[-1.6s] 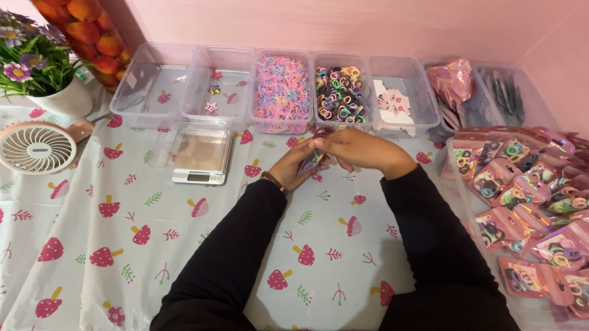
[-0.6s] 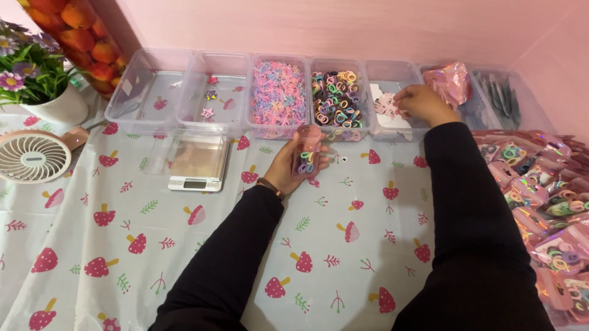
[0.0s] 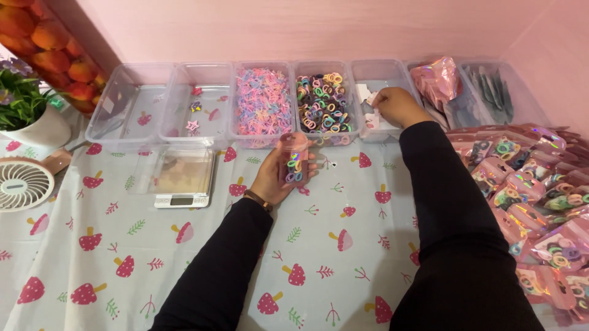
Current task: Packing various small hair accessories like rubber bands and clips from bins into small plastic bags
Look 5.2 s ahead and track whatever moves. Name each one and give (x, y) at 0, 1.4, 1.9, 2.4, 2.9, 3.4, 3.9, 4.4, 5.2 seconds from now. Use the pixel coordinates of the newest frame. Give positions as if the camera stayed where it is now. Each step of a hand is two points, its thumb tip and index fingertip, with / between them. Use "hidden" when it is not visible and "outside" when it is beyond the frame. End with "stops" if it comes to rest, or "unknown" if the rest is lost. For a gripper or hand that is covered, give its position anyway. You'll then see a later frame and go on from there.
pink holographic pouch of hair ties: (294, 160) (294, 159) (294, 160) (296, 168) (297, 167) (297, 171) stops
small pink and white card: (374, 98) (375, 80) (315, 117) (302, 138) (299, 149) (298, 161) (297, 165) (298, 169) (297, 172)
left hand: (278, 142)/(311, 143) (279, 140)/(310, 141) (279, 139)/(311, 141) (287, 142)/(313, 151) (284, 141)/(312, 154) (289, 142)/(314, 162) (294, 147)/(312, 165) (290, 148)/(313, 159) (288, 151)/(312, 158)
right hand: (380, 106)/(373, 106) (371, 82)/(376, 69) (322, 129)/(325, 94) (313, 139)/(304, 121) (310, 143)/(301, 139) (305, 151)/(300, 150) (309, 153)/(306, 150) (305, 155)/(307, 152) (311, 164)/(298, 156)

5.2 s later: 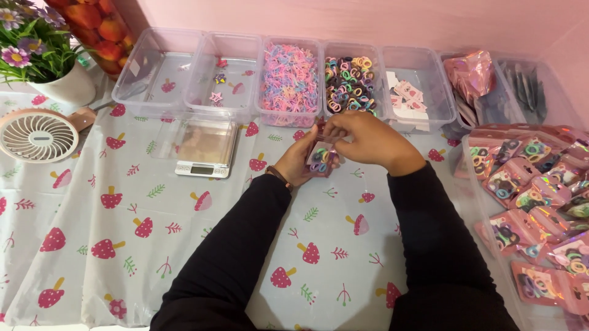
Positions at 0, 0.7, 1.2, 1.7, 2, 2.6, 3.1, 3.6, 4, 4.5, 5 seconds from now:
pink holographic pouch of hair ties: (321, 154) (324, 150) (327, 148) (326, 148) (327, 148) (334, 127) (498, 98) (510, 169) (496, 170) (493, 161) (486, 156)
left hand: (315, 130)/(338, 139) (317, 125)/(342, 138) (321, 128)/(319, 128) (322, 128)/(319, 128) (324, 131)/(320, 128) (339, 149)/(327, 131) (342, 163)/(338, 165) (340, 170)/(335, 168) (338, 167)/(336, 166) (334, 159)/(333, 160) (335, 159)/(335, 160)
right hand: (338, 144)/(326, 135) (328, 143)/(319, 112) (333, 136)/(326, 110) (332, 135)/(327, 115) (331, 135)/(327, 116) (349, 119)/(343, 107) (519, 104)/(517, 90) (536, 170)/(531, 155) (493, 186)/(508, 152) (491, 177)/(521, 136) (521, 167)/(547, 121)

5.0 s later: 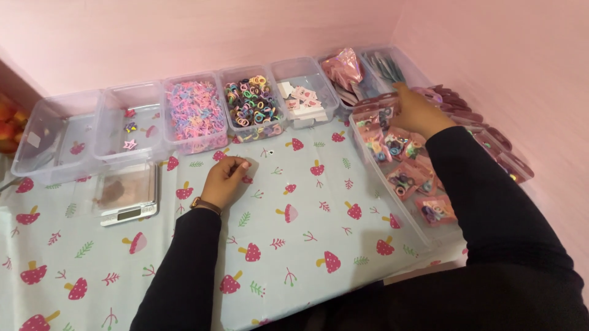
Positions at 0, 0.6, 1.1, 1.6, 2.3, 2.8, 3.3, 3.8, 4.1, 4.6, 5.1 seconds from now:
pink holographic zip pouch: hidden hidden (342, 67) (342, 65) (272, 126) (248, 161) (231, 174) (231, 178) (239, 175) (236, 172) (227, 167)
left hand: (248, 164)/(250, 165) (248, 164)/(250, 165) (248, 164)/(251, 165) (243, 162)/(249, 164) (243, 160)/(241, 149) (232, 152)/(238, 139) (225, 154)/(239, 149) (231, 156)/(242, 155) (234, 152)/(248, 152) (228, 151)/(238, 157) (205, 151)/(232, 145)
right hand: (390, 126)/(394, 87) (349, 87)/(355, 86) (343, 83)/(351, 84) (349, 73)/(348, 71) (279, 109)/(281, 112) (230, 143)/(235, 150) (233, 148)/(226, 150) (230, 164)/(228, 165) (232, 160)/(232, 164) (234, 144)/(231, 143) (278, 98)/(276, 103)

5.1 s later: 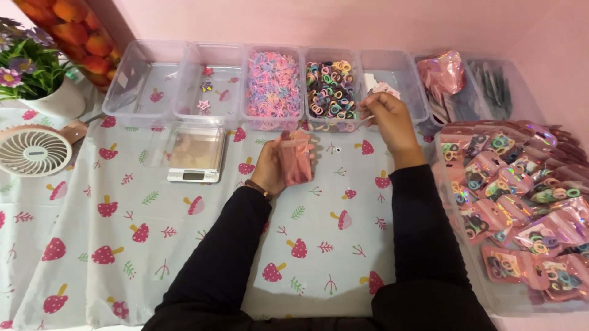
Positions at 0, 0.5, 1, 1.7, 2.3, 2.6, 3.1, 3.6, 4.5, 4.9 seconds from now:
pink holographic zip pouch: (295, 159) (322, 148) (318, 152) (317, 153) (315, 153) stops
handful of colorful hair ties: hidden hidden hidden (336, 99) (341, 98) (350, 107) (339, 126) (341, 131) (343, 121) (335, 115)
left hand: (279, 138)/(306, 138) (308, 123)/(334, 126) (307, 129)/(331, 136) (308, 128)/(332, 135) (308, 126)/(331, 133) (304, 127)/(329, 132) (311, 130)/(331, 128) (316, 132)/(325, 125) (302, 127)/(327, 127) (305, 131)/(328, 133)
right hand: (368, 100)/(363, 105) (325, 89)/(327, 101) (321, 108)/(327, 115) (330, 93)/(326, 89) (336, 83)/(332, 85) (347, 98)/(343, 93) (333, 119)/(328, 111) (329, 117)/(323, 113) (342, 112)/(334, 102) (335, 121)/(327, 108)

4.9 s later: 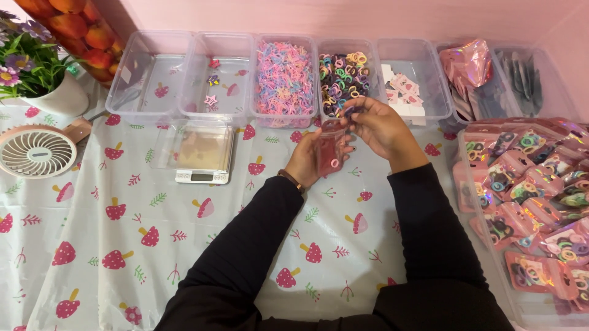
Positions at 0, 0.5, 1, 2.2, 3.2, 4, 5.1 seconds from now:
handful of colorful hair ties: (353, 113) (341, 123) (339, 125) (342, 116) (387, 201) hidden (343, 117)
small black hair tie: hidden hidden hidden hidden (380, 236) (345, 135) hidden
left hand: (320, 130)/(345, 131) (319, 130)/(342, 132) (326, 131)/(345, 132) (310, 121)/(340, 122) (304, 129)/(338, 129) (318, 139)/(347, 140) (314, 133)/(341, 136)
right hand: (353, 119)/(345, 104) (343, 127)/(337, 116) (343, 123)/(336, 116) (347, 116)/(341, 110) (375, 214)/(378, 212) (349, 138)/(349, 131) (351, 120)/(342, 113)

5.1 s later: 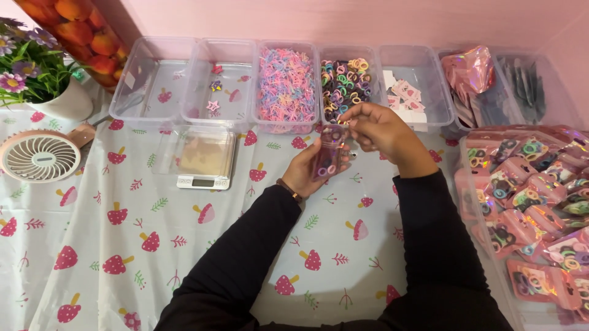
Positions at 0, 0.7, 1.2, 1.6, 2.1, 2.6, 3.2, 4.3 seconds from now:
handful of colorful hair ties: (346, 123) hidden hidden (364, 123) (348, 119) hidden hidden hidden
left hand: (317, 138)/(343, 141) (314, 134)/(342, 136) (318, 141)/(341, 143) (310, 132)/(344, 134) (307, 133)/(341, 131) (313, 136)/(342, 134) (307, 130)/(339, 132) (297, 130)/(327, 123)
right hand: (354, 126)/(345, 119) (357, 138)/(336, 127) (345, 150)/(329, 146) (369, 137)/(351, 105) (356, 112)/(351, 103) (338, 134)/(325, 127) (369, 127)/(352, 102) (354, 101)/(338, 102)

